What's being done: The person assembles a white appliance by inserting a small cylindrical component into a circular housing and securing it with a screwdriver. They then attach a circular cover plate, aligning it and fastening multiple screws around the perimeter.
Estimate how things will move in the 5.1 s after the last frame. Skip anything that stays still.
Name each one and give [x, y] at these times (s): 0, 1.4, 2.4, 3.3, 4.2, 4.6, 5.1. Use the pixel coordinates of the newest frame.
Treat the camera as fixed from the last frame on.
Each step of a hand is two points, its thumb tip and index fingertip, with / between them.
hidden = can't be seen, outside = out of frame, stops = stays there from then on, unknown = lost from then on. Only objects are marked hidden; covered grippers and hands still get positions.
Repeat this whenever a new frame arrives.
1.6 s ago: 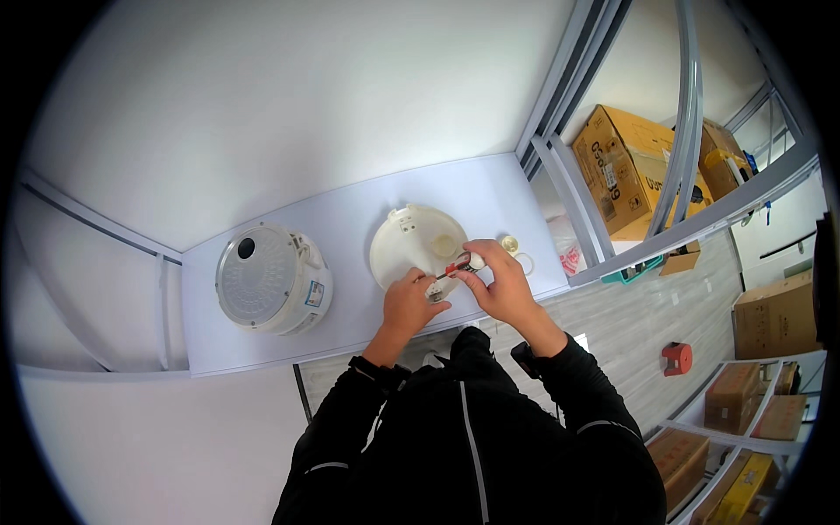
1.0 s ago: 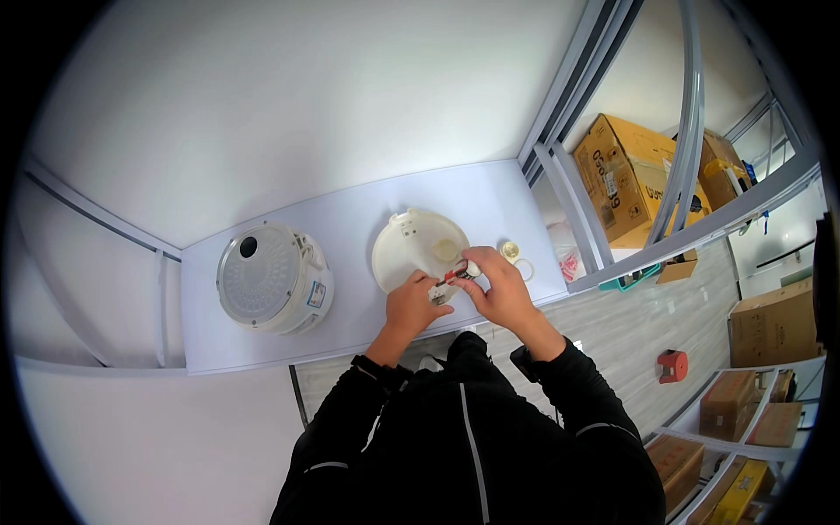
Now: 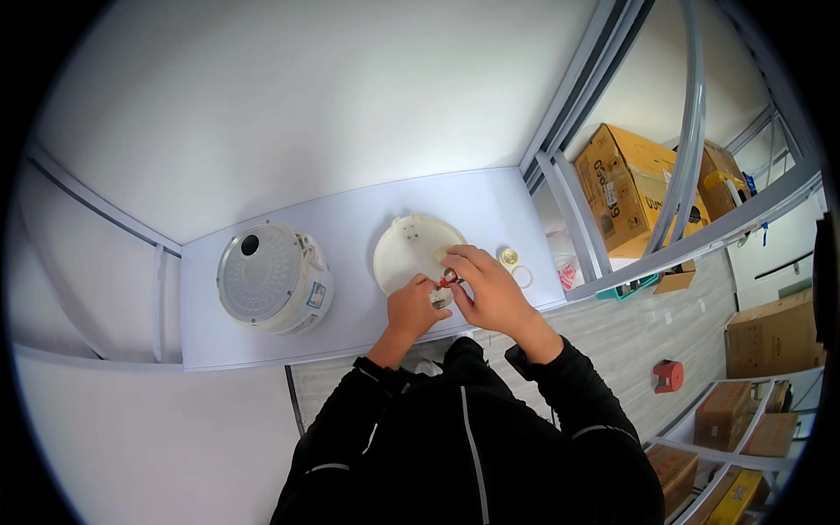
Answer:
red and black screwdriver with white cap: [450, 277] [454, 281] [458, 277] [469, 277] [463, 264] [487, 246] [497, 264]
left hand: [448, 313]/[437, 289] [451, 312]/[440, 291] [447, 302]/[447, 299] [454, 300]/[450, 296] [439, 299]/[434, 300] [428, 306]/[427, 305] [415, 300]/[414, 304]
right hand: [450, 286]/[447, 261] [460, 279]/[456, 255] [459, 284]/[452, 266] [466, 287]/[460, 258] [468, 271]/[459, 245] [493, 256]/[493, 229] [500, 273]/[502, 250]

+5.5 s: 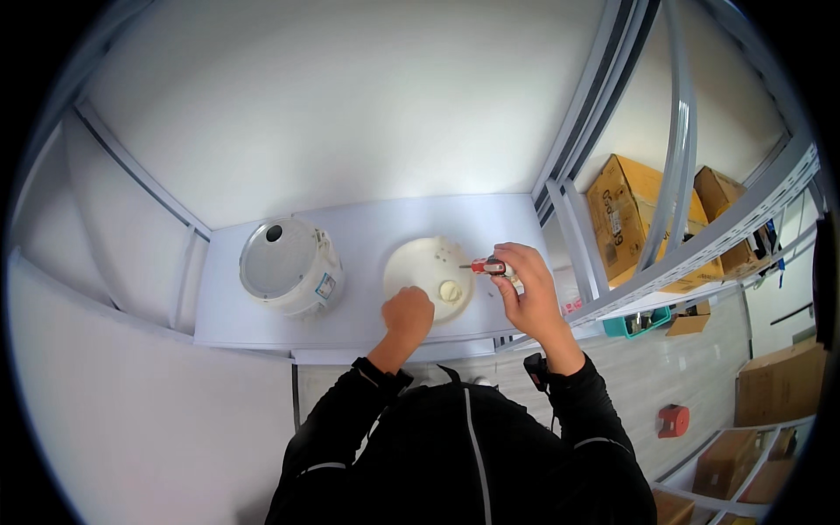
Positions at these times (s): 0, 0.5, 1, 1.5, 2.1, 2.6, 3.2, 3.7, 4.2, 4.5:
red and black screwdriver with white cap: [490, 266] [553, 278] [556, 284] [545, 276] [536, 281] [512, 275] [461, 280] [446, 285] [444, 294] [456, 295]
left hand: [420, 302]/[416, 305] [480, 301]/[478, 300] [479, 304]/[478, 304] [469, 290]/[457, 276] [448, 306]/[424, 290] [441, 303]/[422, 284] [441, 313]/[438, 299] stops
right hand: [496, 278]/[495, 254] [557, 289]/[560, 268] [561, 291]/[562, 271] [550, 284]/[552, 262] [540, 288]/[542, 267] [518, 285]/[518, 260] [466, 290]/[466, 264] [453, 294]/[448, 270] [448, 305]/[444, 285] [463, 308]/[463, 288]

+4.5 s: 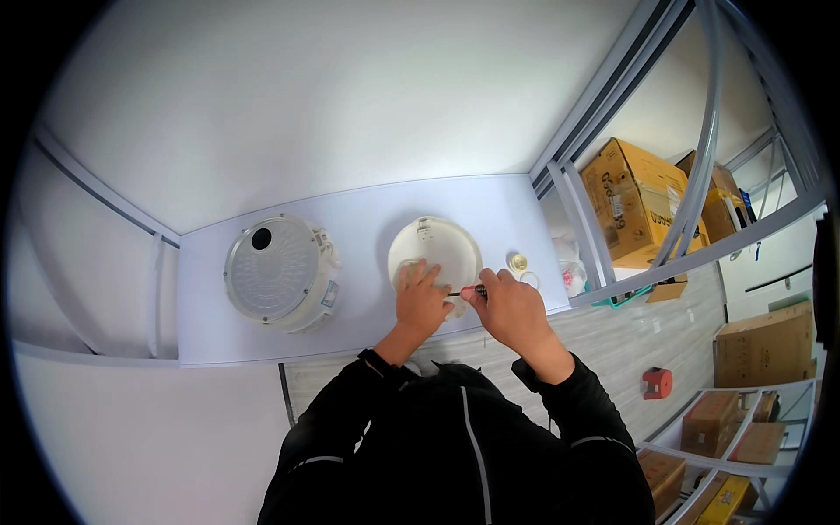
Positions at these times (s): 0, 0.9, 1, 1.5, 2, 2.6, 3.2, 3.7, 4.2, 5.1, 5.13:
red and black screwdriver with white cap: [475, 291] [476, 288] [477, 287] [473, 289] [475, 288] [478, 288] [471, 292] [467, 286] [479, 277] [577, 255] [579, 256]
round cream plastic lid: [434, 265] [426, 263] [427, 266] [424, 263] [424, 262] [421, 262] [419, 263] [423, 261] [419, 266] stops
left hand: [448, 305]/[449, 291] [445, 302]/[443, 287] [444, 302]/[443, 288] [442, 300]/[444, 286] [442, 294]/[441, 285] [440, 293]/[436, 287] [439, 291]/[432, 285] [436, 291]/[431, 284] [437, 285]/[429, 278] [485, 286]/[478, 284] [483, 286]/[476, 284]
right hand: [483, 305]/[483, 283] [473, 292]/[485, 276] [474, 290]/[486, 277] [479, 298]/[475, 275] [478, 298]/[482, 273] [476, 295]/[476, 270] [465, 299]/[464, 273] [467, 292]/[465, 271] [478, 285]/[476, 264] [576, 265]/[588, 246] [577, 266]/[590, 247]

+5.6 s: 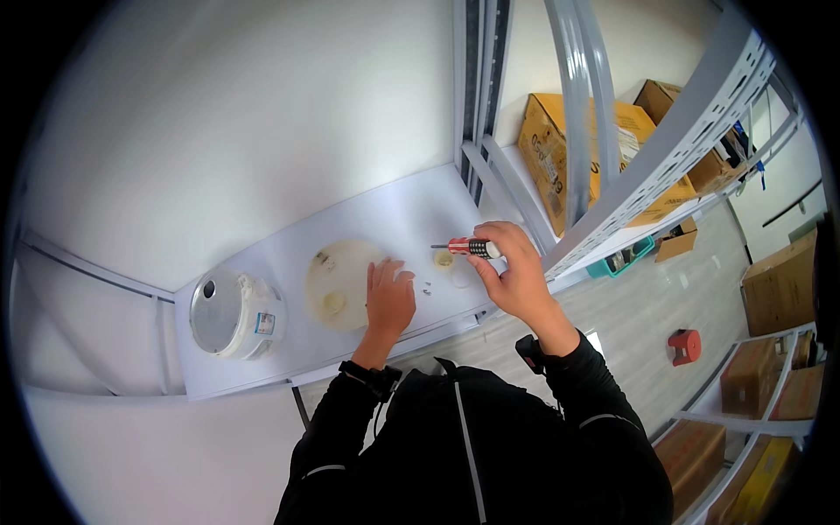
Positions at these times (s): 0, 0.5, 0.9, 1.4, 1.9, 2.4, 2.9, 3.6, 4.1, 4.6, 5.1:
red and black screwdriver with white cap: [470, 247] [448, 259] [457, 283] [465, 284] [431, 289] [430, 285] [409, 267] stops
left hand: [407, 284]/[408, 277] [387, 311]/[368, 298] [399, 315]/[377, 293] [399, 319]/[385, 288] [400, 322]/[388, 293] [384, 311]/[366, 295] [397, 303]/[387, 284] [402, 308]/[396, 289] stops
right hand: [473, 258]/[478, 233] [441, 262]/[449, 230] [453, 287]/[455, 275] [464, 289]/[464, 286] [435, 296]/[434, 294] [431, 292]/[425, 272] [402, 277]/[406, 250] [396, 278]/[399, 256] stops

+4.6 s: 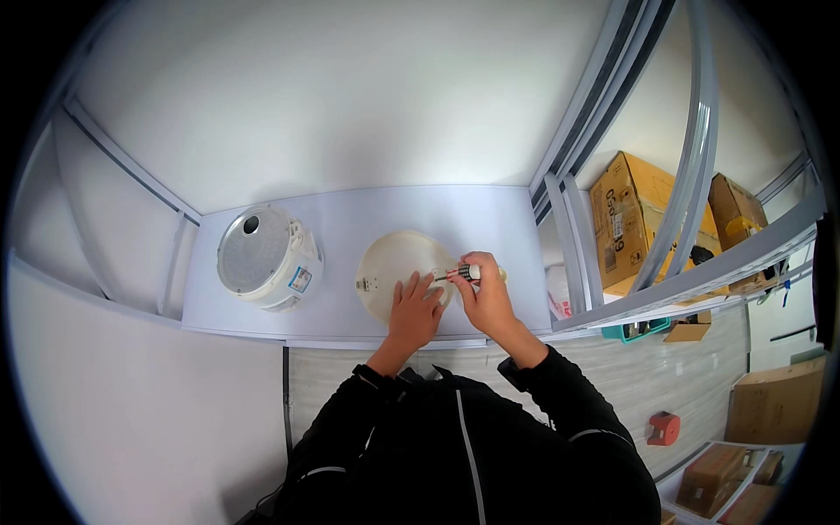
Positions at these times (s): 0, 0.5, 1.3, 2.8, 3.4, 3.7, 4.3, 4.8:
right hand: [454, 279]/[465, 260] [454, 278]/[463, 260] [461, 277]/[471, 260] [463, 280]/[469, 262] [456, 282]/[459, 265] [454, 279]/[463, 261] [470, 290]/[468, 268] [459, 286]/[462, 263]

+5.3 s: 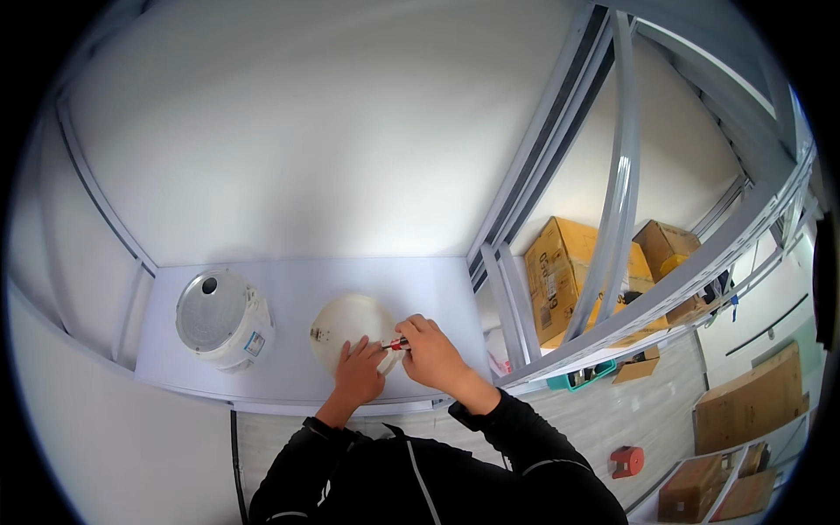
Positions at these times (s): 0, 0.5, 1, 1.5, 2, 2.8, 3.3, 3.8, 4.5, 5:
red and black screwdriver with white cap: [400, 344] [399, 346] [394, 353] [396, 349] [392, 354] [410, 330] [439, 330] [461, 344] [473, 353] [453, 377]
round cream plastic lid: [356, 336] [350, 336] [350, 337] [348, 346] [348, 338] [340, 341] [341, 341] [341, 341] [341, 341] [329, 334]
left hand: [379, 372]/[384, 353] [386, 378]/[379, 358] [375, 366]/[370, 358] [374, 363]/[374, 347] [376, 357]/[375, 351] [359, 352]/[354, 351] [389, 360]/[389, 355] [403, 366]/[410, 358] [358, 380]/[361, 346] [336, 369]/[346, 347]
right hand: [404, 347]/[401, 330] [405, 354]/[404, 332] [400, 360]/[400, 337] [401, 360]/[403, 340] [395, 362]/[396, 338] [415, 340]/[419, 317] [443, 339]/[452, 319] [463, 355]/[474, 335] [466, 353]/[483, 327] [433, 377]/[449, 353]

